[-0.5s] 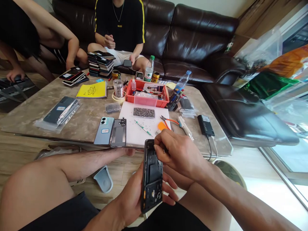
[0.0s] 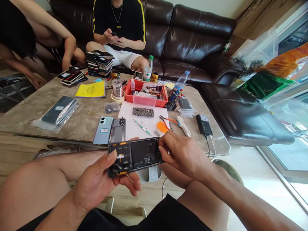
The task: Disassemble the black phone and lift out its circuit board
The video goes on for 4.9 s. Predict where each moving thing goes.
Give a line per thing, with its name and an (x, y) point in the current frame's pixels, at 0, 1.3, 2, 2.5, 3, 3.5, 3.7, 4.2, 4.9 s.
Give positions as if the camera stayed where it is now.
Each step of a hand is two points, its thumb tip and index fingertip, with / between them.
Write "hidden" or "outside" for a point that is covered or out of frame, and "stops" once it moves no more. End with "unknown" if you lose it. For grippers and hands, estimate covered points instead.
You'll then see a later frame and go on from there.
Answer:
black phone: (136, 157) (159, 173) (134, 148) (150, 161) (126, 160) (120, 157) (120, 158) (120, 161) (117, 168)
left hand: (118, 149)/(139, 155) (149, 155)/(175, 174) (129, 142)/(131, 147) (155, 143)/(152, 145) (127, 145)/(135, 146) (108, 138)/(130, 143) (108, 137)/(131, 141) (108, 139)/(129, 141) (114, 143)/(120, 137)
right hand: (162, 145)/(162, 149) (158, 142)/(158, 145) (158, 156)/(157, 161) (153, 141)/(152, 144) (153, 122)/(150, 120) (146, 120)/(144, 117) (137, 119)/(134, 114) (143, 125)/(141, 122) (171, 133)/(169, 131)

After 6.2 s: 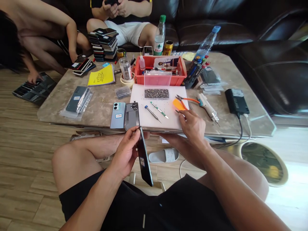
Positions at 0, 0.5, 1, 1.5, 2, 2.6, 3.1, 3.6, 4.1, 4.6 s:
black phone: (144, 157) (150, 162) (154, 164) (158, 168) (158, 169) (153, 155) (151, 162) (148, 161) (147, 168) (145, 171)
small metal pry blade: (178, 113) (174, 118) (179, 117) (181, 116) (181, 116) (181, 116) (182, 116) (189, 115) (170, 139) (157, 154)
left hand: (144, 131)/(142, 128) (158, 149)/(157, 139) (147, 137)/(157, 133) (147, 131)/(157, 134) (152, 134)/(156, 135) (140, 134)/(150, 140) (154, 147)/(155, 133) (155, 150)/(156, 147) (146, 146)/(143, 142) (143, 147)/(140, 145)
right hand: (181, 114)/(178, 112) (175, 119)/(175, 114) (176, 118)/(178, 116) (179, 116)/(180, 117) (179, 116)/(181, 117) (179, 115)/(180, 116) (182, 113)/(182, 116) (184, 116)/(187, 119) (166, 139)/(168, 144) (153, 155)/(159, 163)

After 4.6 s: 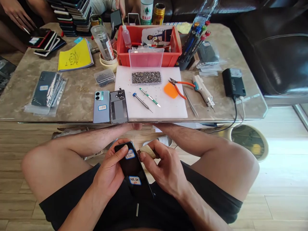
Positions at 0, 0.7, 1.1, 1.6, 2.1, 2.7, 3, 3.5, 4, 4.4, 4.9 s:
black phone: (134, 171) (131, 166) (134, 175) (137, 183) (137, 185) (133, 185) (131, 181) (124, 159) (127, 156) (129, 157) (134, 158)
small metal pry blade: (146, 151) (146, 153) (143, 159) (144, 166) hidden hidden hidden (156, 177) (160, 156) (164, 151) (159, 141)
left hand: (130, 145)/(128, 141) (132, 146)/(126, 147) (133, 151)/(131, 158) (138, 158)/(135, 167) (139, 159)/(136, 168) (132, 158)/(129, 167) (126, 152)/(124, 158) (100, 137)/(108, 136) (115, 146)/(113, 141) (119, 152)/(116, 149) (130, 163)/(128, 164)
right hand: (142, 152)/(150, 161) (143, 151)/(146, 159) (142, 157)/(142, 164) (144, 164)/(145, 174) (140, 159)/(143, 167) (145, 179)/(146, 187) (148, 188)/(149, 199) (159, 166)/(151, 177) (155, 151)/(152, 159) (156, 144)/(156, 154) (157, 140)/(160, 148)

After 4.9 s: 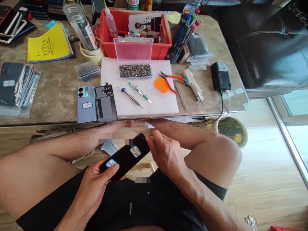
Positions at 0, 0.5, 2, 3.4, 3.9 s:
black phone: (125, 158) (127, 155) (135, 147) (126, 141) (126, 140)
left hand: (121, 163)/(119, 164) (126, 168)/(120, 161) (142, 159)/(137, 152) (138, 152)/(130, 146) (138, 151)/(131, 145)
right hand: (148, 137)/(152, 145) (152, 136)/(154, 143) (150, 152)/(154, 163) (147, 155)/(146, 165) (146, 152)/(147, 159)

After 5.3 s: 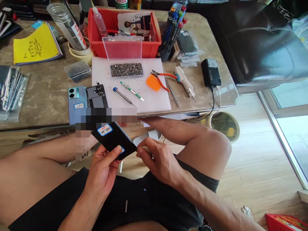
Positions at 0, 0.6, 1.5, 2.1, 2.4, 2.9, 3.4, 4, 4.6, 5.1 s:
black phone: (110, 135) (113, 136) (115, 138) (108, 139) (107, 139) (105, 143) (108, 142) (107, 145) (108, 143) (110, 135)
small metal pry blade: (143, 150) hidden hidden (140, 140) (142, 140) (145, 139) (146, 138) (146, 139) (147, 139) hidden
left hand: (123, 144)/(117, 138) (128, 146)/(121, 141) (131, 146)/(124, 143) (124, 139)/(116, 136) (123, 140)/(114, 136) (125, 143)/(117, 137) (129, 144)/(118, 137) (131, 145)/(123, 146) (130, 144)/(121, 142) (135, 135)/(126, 133)

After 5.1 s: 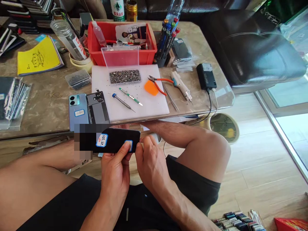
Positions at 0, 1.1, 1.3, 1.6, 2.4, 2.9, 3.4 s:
black phone: (111, 141) (115, 147) (116, 144) (104, 141) (127, 149) (127, 145) (128, 138)
small metal pry blade: hidden hidden hidden (144, 127) (152, 97) stops
left hand: (135, 139)/(126, 138) (131, 144)/(129, 145) (131, 143)/(129, 141) (121, 141)/(119, 143) (130, 155)/(126, 155) (128, 144)/(119, 156) (128, 139)/(123, 146)
right hand: (142, 143)/(140, 152) (144, 145)/(144, 151) (144, 143)/(144, 150) (148, 123)/(147, 129) (116, 142)/(124, 116) (124, 130)/(128, 116) (129, 121)/(132, 110)

